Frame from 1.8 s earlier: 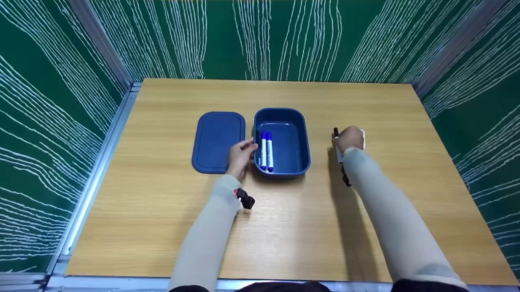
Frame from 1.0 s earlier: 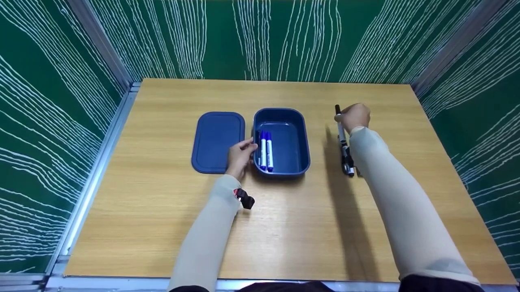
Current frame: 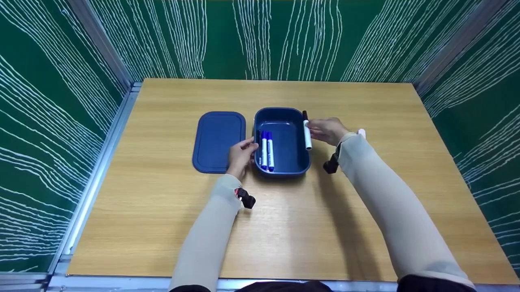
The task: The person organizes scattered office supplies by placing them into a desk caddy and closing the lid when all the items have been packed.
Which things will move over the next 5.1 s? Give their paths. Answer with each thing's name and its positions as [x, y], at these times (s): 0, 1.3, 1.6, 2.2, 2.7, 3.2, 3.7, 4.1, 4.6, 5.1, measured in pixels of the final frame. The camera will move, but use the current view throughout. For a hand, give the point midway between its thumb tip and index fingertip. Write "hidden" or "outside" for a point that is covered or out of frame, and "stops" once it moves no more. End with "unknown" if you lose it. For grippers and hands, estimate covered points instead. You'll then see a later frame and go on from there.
white marker with black cap: [307, 131] [281, 140] [279, 141] [276, 150] stops
right hand: [317, 122] [290, 130] [288, 134] [286, 143] [283, 145] [288, 137] [330, 122] [351, 135] [350, 141] [349, 142]

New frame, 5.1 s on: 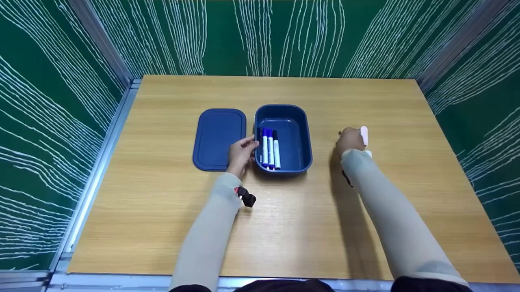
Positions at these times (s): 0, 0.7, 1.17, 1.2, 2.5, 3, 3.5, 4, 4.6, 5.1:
slim clear black pen: [343, 151] [341, 151] [341, 146] [341, 144] [309, 132] [296, 136] [285, 138] [280, 144] [279, 150] [279, 149]
right hand: [351, 139] [351, 137] [348, 136] [348, 134] [317, 122] [305, 124] [294, 126] [290, 133] [288, 140] [290, 138]

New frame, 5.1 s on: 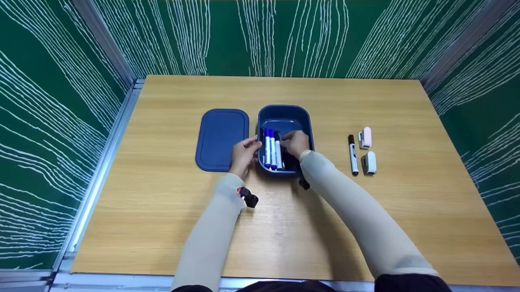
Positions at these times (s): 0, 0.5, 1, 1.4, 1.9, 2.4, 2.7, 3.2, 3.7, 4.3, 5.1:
labeled marker with dark cap: [353, 155] [353, 155] [353, 155] [353, 155] [353, 155] [352, 155] [352, 153] [353, 145] [359, 132] [336, 131] [317, 133]
right hand: [293, 139] [312, 123] [365, 134] [366, 141] [364, 142] [361, 143] [360, 142] [359, 134] [365, 119] [346, 119] [327, 123]

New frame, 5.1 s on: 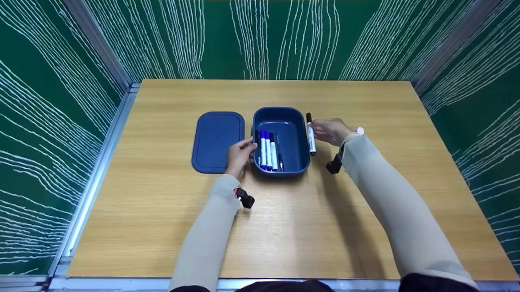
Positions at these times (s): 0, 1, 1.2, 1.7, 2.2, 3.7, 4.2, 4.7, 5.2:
labeled marker with dark cap: [311, 134] [291, 138] [289, 142] [286, 144] [283, 149] stops
right hand: [321, 124] [301, 127] [298, 129] [296, 134] [293, 139] [318, 131] [366, 139] [373, 151] [371, 153]

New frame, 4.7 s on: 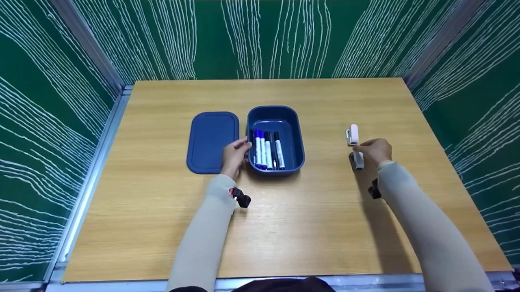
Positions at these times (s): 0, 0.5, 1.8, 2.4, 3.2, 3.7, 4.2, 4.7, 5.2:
pale blue mini stapler: [357, 160] [357, 159] [353, 150] [348, 143] [320, 138] [296, 141] [291, 146] [290, 149] [286, 153]
right hand: [367, 147] [365, 149] [362, 138] [357, 129] [328, 124] [304, 128] [299, 135] [297, 137] [295, 144]

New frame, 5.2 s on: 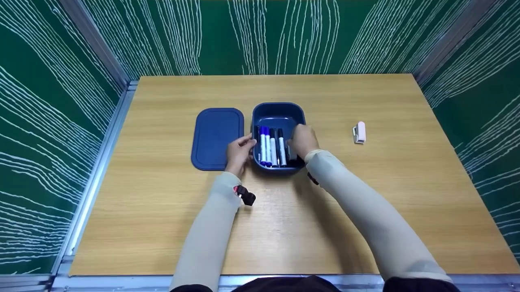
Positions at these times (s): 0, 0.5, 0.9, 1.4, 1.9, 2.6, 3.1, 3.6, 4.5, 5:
pink mini stapler: [360, 132] [360, 132] [360, 132] [360, 132] [360, 132] [360, 132] [360, 132] [362, 127] [358, 112] [349, 111]
right hand: [300, 141] [298, 143] [308, 125] [352, 110] [377, 120] [370, 128] [371, 128] [371, 122] [368, 109] [360, 108]

